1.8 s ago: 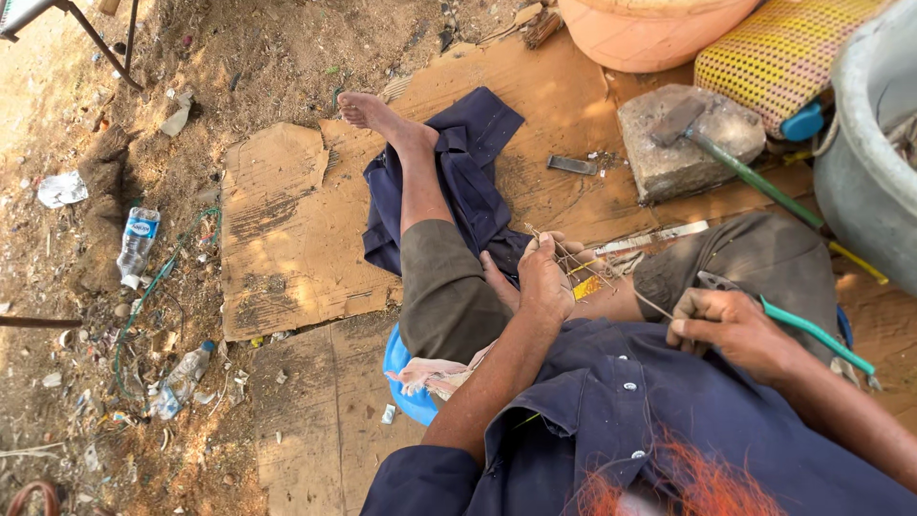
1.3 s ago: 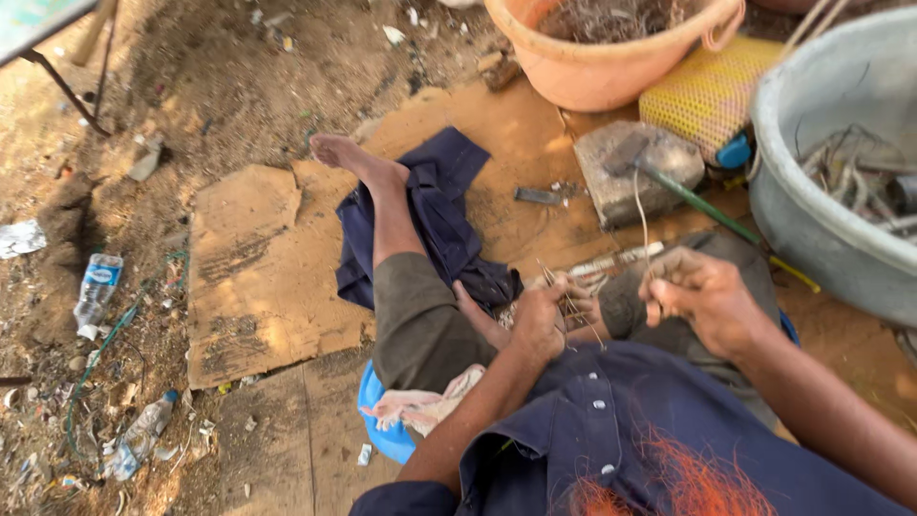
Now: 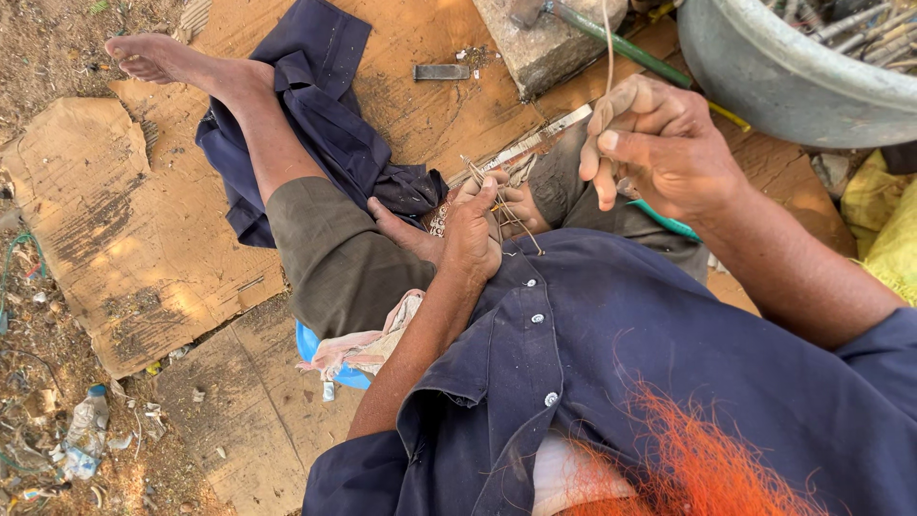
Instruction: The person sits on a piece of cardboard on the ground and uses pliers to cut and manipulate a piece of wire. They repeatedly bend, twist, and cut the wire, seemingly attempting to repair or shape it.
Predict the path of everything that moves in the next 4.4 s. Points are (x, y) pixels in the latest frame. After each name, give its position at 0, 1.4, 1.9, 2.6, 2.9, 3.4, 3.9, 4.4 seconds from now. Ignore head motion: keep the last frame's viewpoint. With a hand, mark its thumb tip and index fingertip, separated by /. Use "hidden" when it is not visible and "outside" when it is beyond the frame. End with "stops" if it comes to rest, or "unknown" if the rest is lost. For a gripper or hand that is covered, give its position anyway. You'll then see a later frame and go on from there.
bundle of thin wires: (502, 205) (447, 177) (450, 183) (476, 187) (498, 171) (486, 181) stops
short wire strand: hidden (476, 183) (502, 178) hidden hidden hidden hidden hidden
left hand: (487, 177)/(504, 177) (432, 163)/(445, 145) (440, 167)/(455, 155) (472, 174)/(484, 169) (489, 151)/(500, 141) (480, 159)/(496, 154) (488, 157)/(505, 152) (488, 162)/(504, 157)
right hand: (611, 139)/(602, 126) (504, 210)/(511, 211) (537, 219)/(534, 213) (533, 230)/(523, 225) (562, 198)/(555, 196) unknown

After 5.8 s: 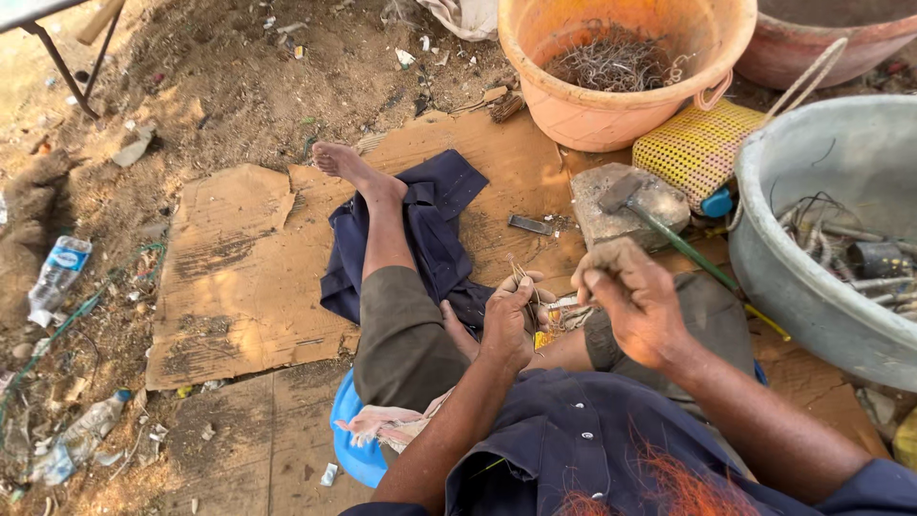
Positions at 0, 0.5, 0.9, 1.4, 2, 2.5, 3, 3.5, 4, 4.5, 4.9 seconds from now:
bundle of thin wires: (530, 298) (551, 306) (552, 315) (547, 305) (527, 297) (541, 304) (552, 309) (544, 306) (547, 314) (549, 309) (558, 323)
bent wire strands: hidden hidden hidden (569, 303) (605, 294) (603, 298) (597, 296) (596, 303) (597, 305) (577, 338) (571, 352)
left hand: (524, 279)/(536, 278) (539, 294)/(549, 295) (547, 294)/(560, 294) (536, 286)/(551, 289) (524, 280)/(535, 281) (548, 292)/(557, 297) (561, 304)/(570, 311) (551, 303)/(563, 310) (551, 312)/(562, 317) (547, 298)/(563, 305) (557, 310)/(563, 325)
right hand: (594, 277)/(590, 272) (564, 328)/(559, 329) (558, 334)/(557, 341) (561, 333)/(559, 340) (586, 320)/(580, 321) (592, 319)/(586, 314) (594, 316)/(588, 319) (593, 319)/(583, 319) (594, 322)/(584, 317) (575, 354)/(574, 357) (567, 363)/(570, 355)

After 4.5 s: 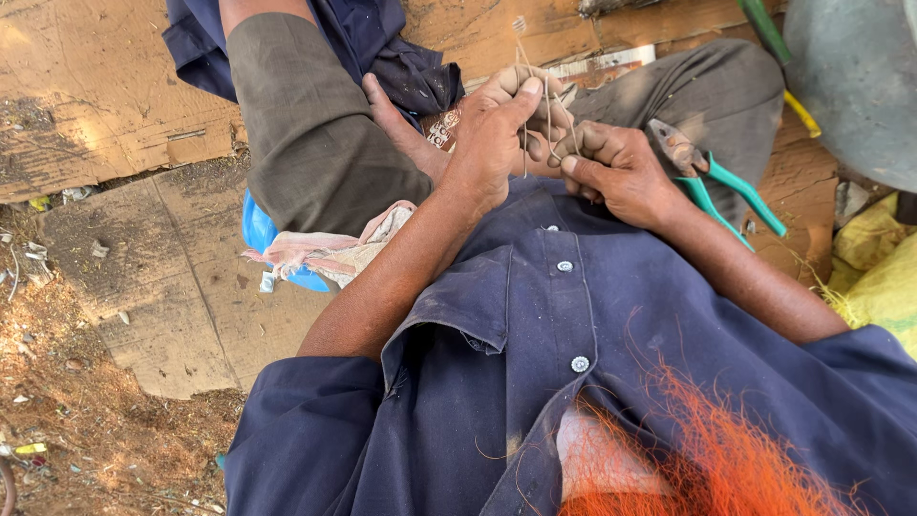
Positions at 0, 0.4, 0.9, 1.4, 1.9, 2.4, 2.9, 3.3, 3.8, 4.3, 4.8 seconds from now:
bundle of thin wires: (533, 97) (546, 118) (546, 104) (558, 108) (536, 123) (534, 116) (537, 133) (506, 139) (518, 152) (567, 124) (576, 106)
bent wire strands: (570, 136) (561, 159) (590, 103) (617, 109) hidden hidden hidden hidden hidden hidden hidden
left hand: (532, 78)/(555, 89) (545, 97)/(553, 121) (544, 105)/(558, 123) (550, 118)/(566, 137) (537, 121)/(553, 143) (534, 117)/(564, 128) (542, 142)/(568, 122) (507, 108)/(525, 107) (529, 132)/(550, 117) (577, 134)/(586, 134) (559, 133)/(548, 147)
right hand: (566, 160)/(564, 165) (555, 176)/(559, 164) (592, 143)/(580, 140) (600, 128)/(593, 129) (634, 1)/(620, 0) (561, 63)/(556, 70) (592, 83)/(585, 67) (562, 128)/(559, 109) outside (589, 132)/(592, 115) (601, 121)/(618, 110)

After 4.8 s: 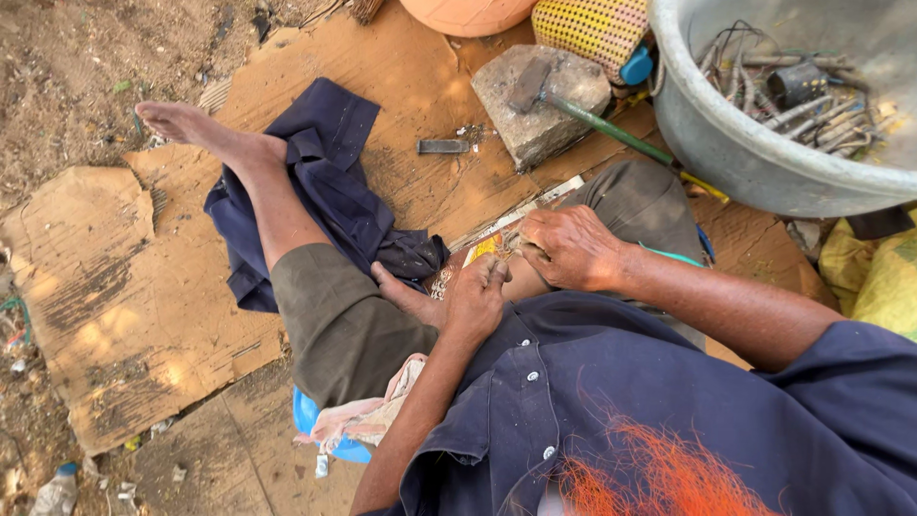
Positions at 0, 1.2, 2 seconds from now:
bundle of thin wires: (509, 247) (492, 257) (498, 272)
left hand: (504, 268)/(502, 278) (303, 330)/(281, 321) (288, 386)/(278, 375)
right hand: (527, 253)/(537, 242) (488, 273)/(478, 246) (508, 302)/(512, 284)

